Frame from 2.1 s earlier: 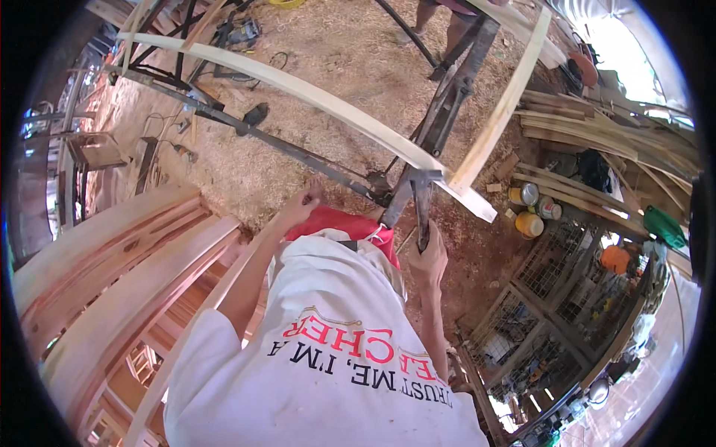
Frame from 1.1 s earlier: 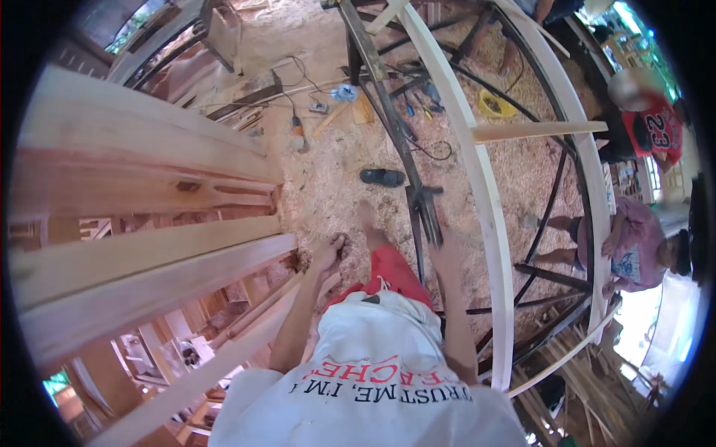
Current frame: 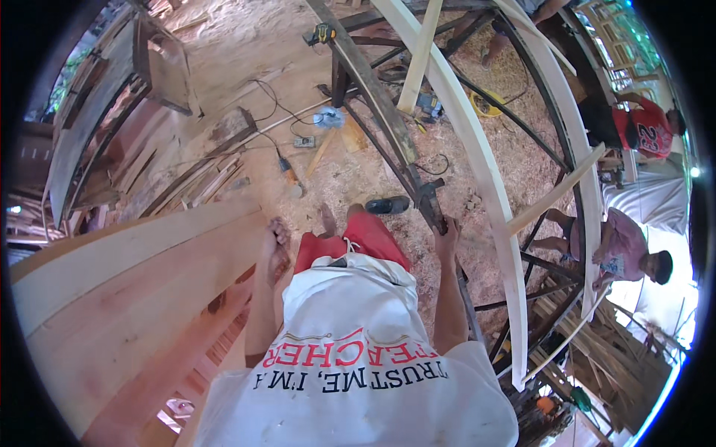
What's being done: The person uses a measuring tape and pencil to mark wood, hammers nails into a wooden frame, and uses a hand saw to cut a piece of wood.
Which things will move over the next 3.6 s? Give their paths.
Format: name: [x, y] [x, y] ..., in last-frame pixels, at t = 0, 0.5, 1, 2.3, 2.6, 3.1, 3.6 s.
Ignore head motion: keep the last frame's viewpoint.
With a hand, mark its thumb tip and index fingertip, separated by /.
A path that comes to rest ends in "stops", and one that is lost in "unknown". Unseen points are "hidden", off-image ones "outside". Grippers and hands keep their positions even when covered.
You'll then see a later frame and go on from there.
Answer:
claw hammer: [432, 208] [417, 199] [426, 203] [439, 53] [420, 44] stops
yellow and black tape measure: [321, 35] [321, 35] [321, 35] [212, 3] outside outside outside
left hand: [276, 220]/[279, 219] [265, 150]/[268, 149] [293, 75]/[294, 78] [219, 10]/[218, 5] outside outside outside
right hand: [436, 228]/[444, 216] [422, 216]/[433, 207] [420, 216]/[428, 212] [430, 60]/[442, 67] [423, 33]/[440, 37] outside outside

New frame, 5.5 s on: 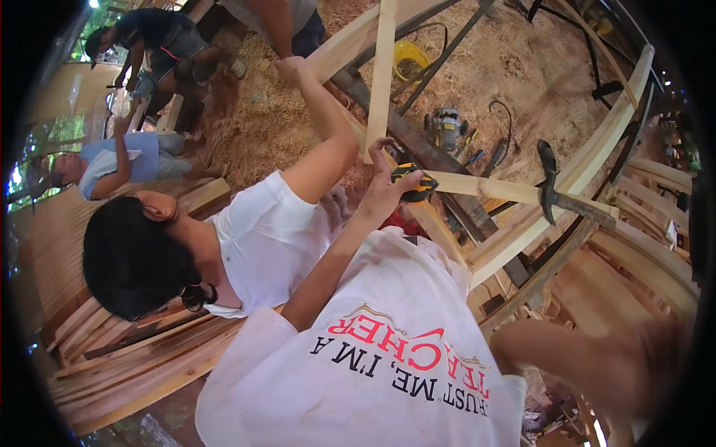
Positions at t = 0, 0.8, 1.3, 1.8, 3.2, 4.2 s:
yellow and black tape measure: [413, 182] [340, 143] [312, 137] [338, 114] [333, 72] [387, 90]
left hand: [415, 176]/[390, 145] [364, 156]/[343, 124] [320, 139]/[302, 118] [354, 122]/[343, 99] [340, 83]/[339, 66] [344, 78]/[350, 77]
right hand: [657, 331]/[675, 294] [348, 175]/[346, 169] [340, 138]/[335, 139] [356, 124]/[361, 112] [410, 113]/[408, 115] [389, 86]/[399, 86]

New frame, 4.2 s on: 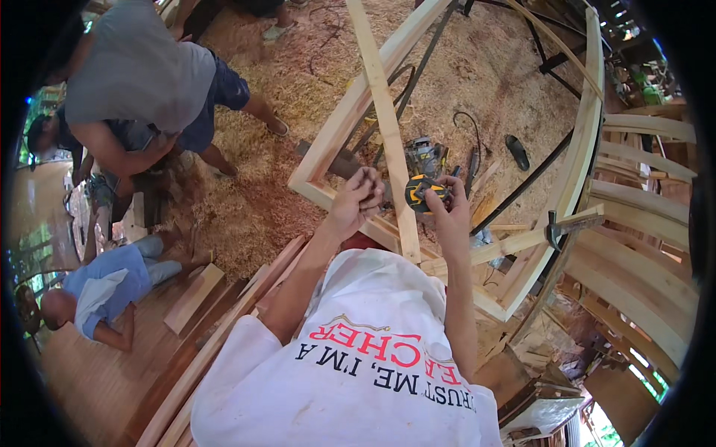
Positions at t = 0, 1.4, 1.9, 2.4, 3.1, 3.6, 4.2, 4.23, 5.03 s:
yellow and black tape measure: [425, 193] [370, 191] [414, 211] [410, 218] [285, 166] [281, 160] [301, 160] stops
left hand: [371, 181]/[377, 177] [368, 202]/[366, 182] [414, 228]/[419, 201] [414, 233]/[411, 208] [266, 162]/[269, 149] [288, 166]/[282, 153] [301, 170]/[295, 162] stops
right hand: [429, 190]/[434, 184] [464, 273]/[467, 266] [437, 223]/[440, 208] [434, 238]/[436, 231] [507, 307]/[507, 307] [514, 310]/[515, 308] [521, 313]/[521, 309] [521, 312]/[521, 308] [524, 309]/[523, 303]

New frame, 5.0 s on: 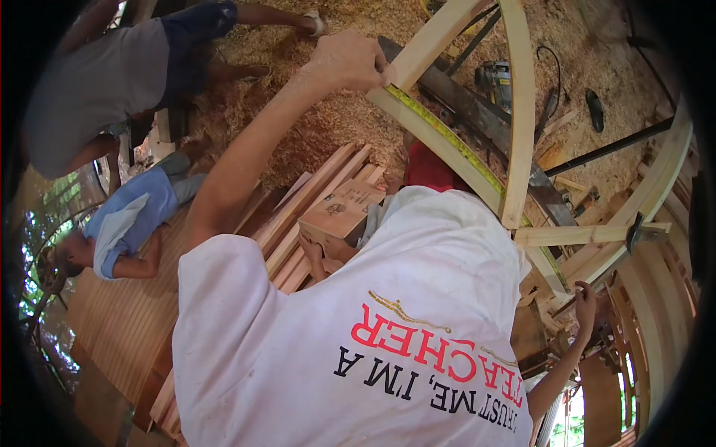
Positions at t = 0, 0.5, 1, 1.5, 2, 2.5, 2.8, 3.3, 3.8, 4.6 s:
yellow and black tape measure: [376, 67] [385, 80] [392, 84] [394, 86] [393, 87] [392, 88] [394, 88] [396, 90] [340, 57] hidden
yellow pencil: hidden hidden [431, 151] [419, 127] [414, 123] [414, 123] [415, 123] [417, 124] hidden hidden
left hand: [380, 80]/[375, 71] [386, 84]/[384, 74] [389, 85]/[387, 74] stops
right hand: [577, 293]/[577, 285] [557, 235]/[548, 231] [447, 126]/[421, 157] [411, 119]/[420, 112] [405, 117]/[410, 112] [405, 118]/[409, 112] [405, 119]/[410, 112] [407, 119]/[412, 114] [481, 163]/[483, 158] [333, 70]/[345, 63]

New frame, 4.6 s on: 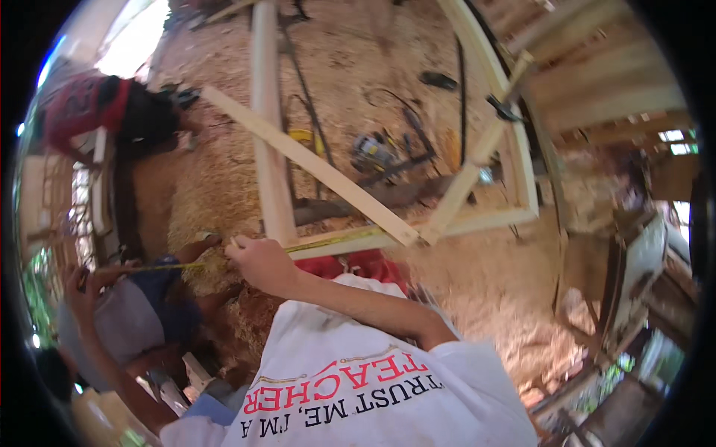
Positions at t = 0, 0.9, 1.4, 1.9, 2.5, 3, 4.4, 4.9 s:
yellow and black tape measure: [85, 279] [153, 149] [176, 137] [167, 92] [179, 57] [198, 45] [200, 20] [202, 30]
left hand: [86, 275]/[83, 269] [177, 152]/[176, 151] [189, 139]/[190, 141] [178, 98]/[177, 101] [186, 57]/[184, 59] [204, 46]/[202, 47] [207, 28]/[205, 30] [209, 38]/[206, 40]
right hand: [236, 264]/[238, 257] [281, 80]/[285, 73] [251, 89]/[248, 96] [289, 26]/[282, 34] outside [367, 1]/[369, 5] outside outside

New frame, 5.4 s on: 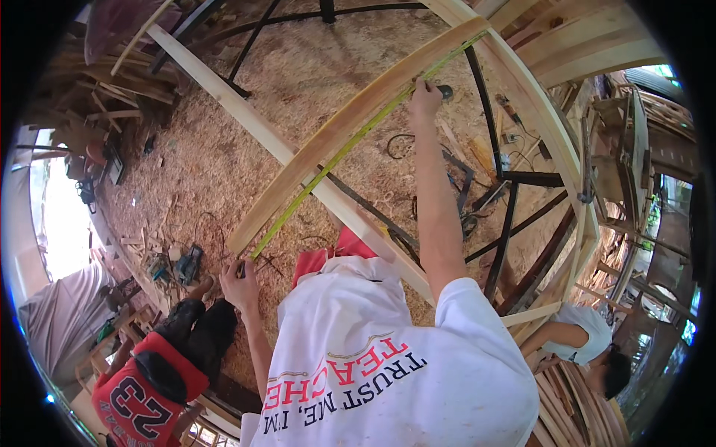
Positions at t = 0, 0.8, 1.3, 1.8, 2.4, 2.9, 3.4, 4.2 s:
yellow pencil: hidden hidden [337, 132] [329, 154] [330, 159] stops
right hand: [417, 79]/[413, 84] [427, 98]/[429, 96] [328, 134]/[325, 133] [323, 163]/[324, 160] stops

